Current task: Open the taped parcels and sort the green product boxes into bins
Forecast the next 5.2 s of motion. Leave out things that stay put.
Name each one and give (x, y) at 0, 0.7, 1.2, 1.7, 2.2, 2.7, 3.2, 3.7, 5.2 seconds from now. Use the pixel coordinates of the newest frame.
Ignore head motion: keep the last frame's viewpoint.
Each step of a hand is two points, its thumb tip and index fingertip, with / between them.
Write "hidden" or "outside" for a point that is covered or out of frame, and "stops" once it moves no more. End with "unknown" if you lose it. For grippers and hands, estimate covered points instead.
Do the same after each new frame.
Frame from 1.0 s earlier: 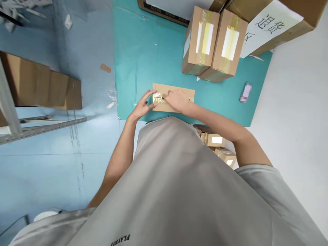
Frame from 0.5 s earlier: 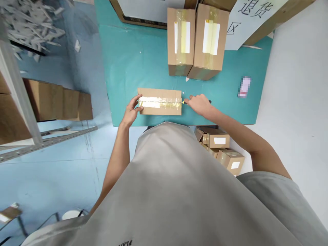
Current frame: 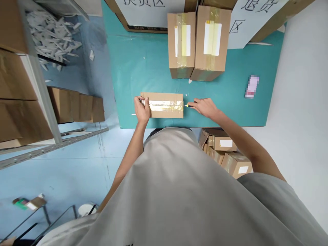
small taped cardboard parcel: (162, 105) (152, 104) (172, 107) stops
yellow and black utility knife: (192, 105) (180, 107) (195, 102) (162, 116) (158, 115) (156, 112) (160, 121) (187, 110) (189, 117)
left hand: (147, 97)/(143, 100) (130, 97)/(130, 101) (153, 98)/(158, 96) (158, 102)/(158, 97) (158, 102)/(159, 98) (158, 100)/(157, 97) (157, 100)/(156, 98) (158, 108)/(153, 96) (182, 110)/(187, 107)
right hand: (191, 108)/(189, 105) (169, 105)/(175, 107) (186, 103)/(190, 105) (160, 120)/(163, 112) (157, 120)/(162, 110) (157, 117)/(161, 111) (163, 124)/(164, 121) (183, 110)/(186, 108) (189, 120)/(191, 118)

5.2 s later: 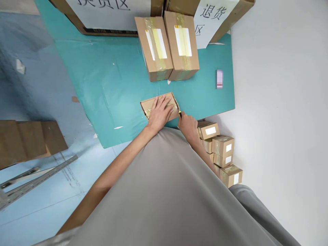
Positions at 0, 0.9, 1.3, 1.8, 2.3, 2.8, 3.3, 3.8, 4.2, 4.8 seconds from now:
small taped cardboard parcel: (160, 109) (151, 114) (154, 113) (155, 114) (155, 115) (155, 116) (145, 116) (156, 112) stops
yellow and black utility knife: (180, 115) (171, 109) (167, 107) (144, 118) (164, 113) (189, 110) (176, 114) (177, 104) (160, 120) (143, 121)
left hand: (174, 110)/(177, 106) (137, 122)/(130, 115) (142, 122)/(136, 113) (142, 123)/(138, 114) (141, 122)/(137, 113) (139, 120)/(133, 112) (123, 119)/(115, 113) (140, 115)/(137, 105) (143, 109)/(140, 105) (142, 109)/(140, 106)

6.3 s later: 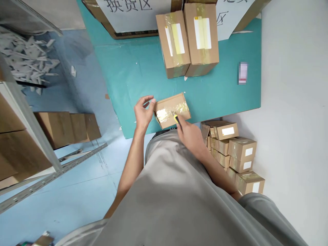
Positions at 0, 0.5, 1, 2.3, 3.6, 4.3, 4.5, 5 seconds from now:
yellow and black utility knife: (177, 122) (189, 111) (189, 110) (204, 101) (203, 104) stops
left hand: (155, 99)/(153, 99) (183, 109)/(184, 104) (182, 109)/(185, 104) (160, 114)/(147, 105) (150, 111)/(150, 106) (165, 130)/(166, 116) (164, 129)/(163, 117) (160, 119)/(156, 111)
right hand: (180, 125)/(178, 115) (191, 114)/(189, 105) (191, 117)/(191, 107) (202, 104)/(206, 98) (186, 102)/(184, 98) (175, 105)/(183, 82) (184, 103)/(190, 87) (192, 105)/(187, 103)

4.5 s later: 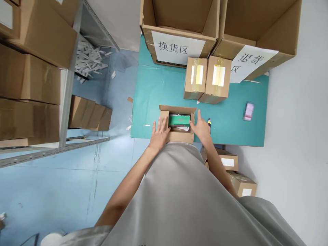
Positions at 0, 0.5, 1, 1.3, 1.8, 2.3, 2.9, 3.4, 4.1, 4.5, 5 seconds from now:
green product box: (179, 120) (179, 120) (180, 121) (180, 119) (183, 101) (180, 99) (182, 103) (179, 110) (181, 105) (192, 105) (204, 106)
left hand: (167, 139)/(171, 128) (167, 129)/(166, 121) (169, 124)/(172, 118) (168, 126)/(169, 118) (173, 119)/(167, 106) (165, 114)/(164, 106) (177, 123)/(167, 109) (169, 125)/(167, 120) (175, 128)/(169, 120) (184, 124)/(178, 119) (199, 126)/(189, 124)
right hand: (191, 121)/(200, 110) (198, 125)/(194, 122) (190, 123)/(187, 117) (188, 122)/(191, 112) (190, 95)/(196, 81) (195, 85)/(196, 79) (185, 91)/(196, 83) (188, 93)/(195, 82) (184, 94)/(198, 78) (204, 92)/(206, 81) (203, 101)/(214, 87)

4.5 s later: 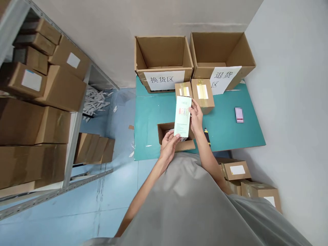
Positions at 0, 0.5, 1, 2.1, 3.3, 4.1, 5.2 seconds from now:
green product box: (183, 117) (193, 115) (198, 114) (189, 112) (195, 107) (204, 80) (199, 60)
left hand: (179, 134)/(175, 131) (193, 133)/(185, 134) (195, 131)/(187, 132) (191, 129)/(177, 124) (193, 125)/(186, 118) (198, 98)/(195, 93) (196, 67)/(198, 66)
right hand: (189, 105)/(190, 96) (191, 112)/(198, 99) (201, 109)/(200, 100) (188, 116)/(193, 105) (198, 112)/(193, 107) (204, 96)/(206, 90) (205, 67)/(201, 65)

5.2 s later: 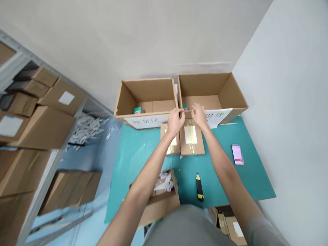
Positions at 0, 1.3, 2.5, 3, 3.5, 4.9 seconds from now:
small taped cardboard parcel: (158, 197) outside (107, 241) stops
larger taped parcel with white labels: (192, 137) (192, 137) (192, 137) (193, 137) (207, 166) (151, 190)
left hand: (181, 115)/(184, 114) outside (153, 181)/(155, 181) (171, 176)/(171, 176) (159, 179)/(162, 177) (128, 204)/(130, 197)
right hand: (193, 111)/(190, 108) outside (177, 164)/(188, 155) (182, 151)/(201, 141) (203, 188)/(228, 174) (168, 203)/(172, 191)

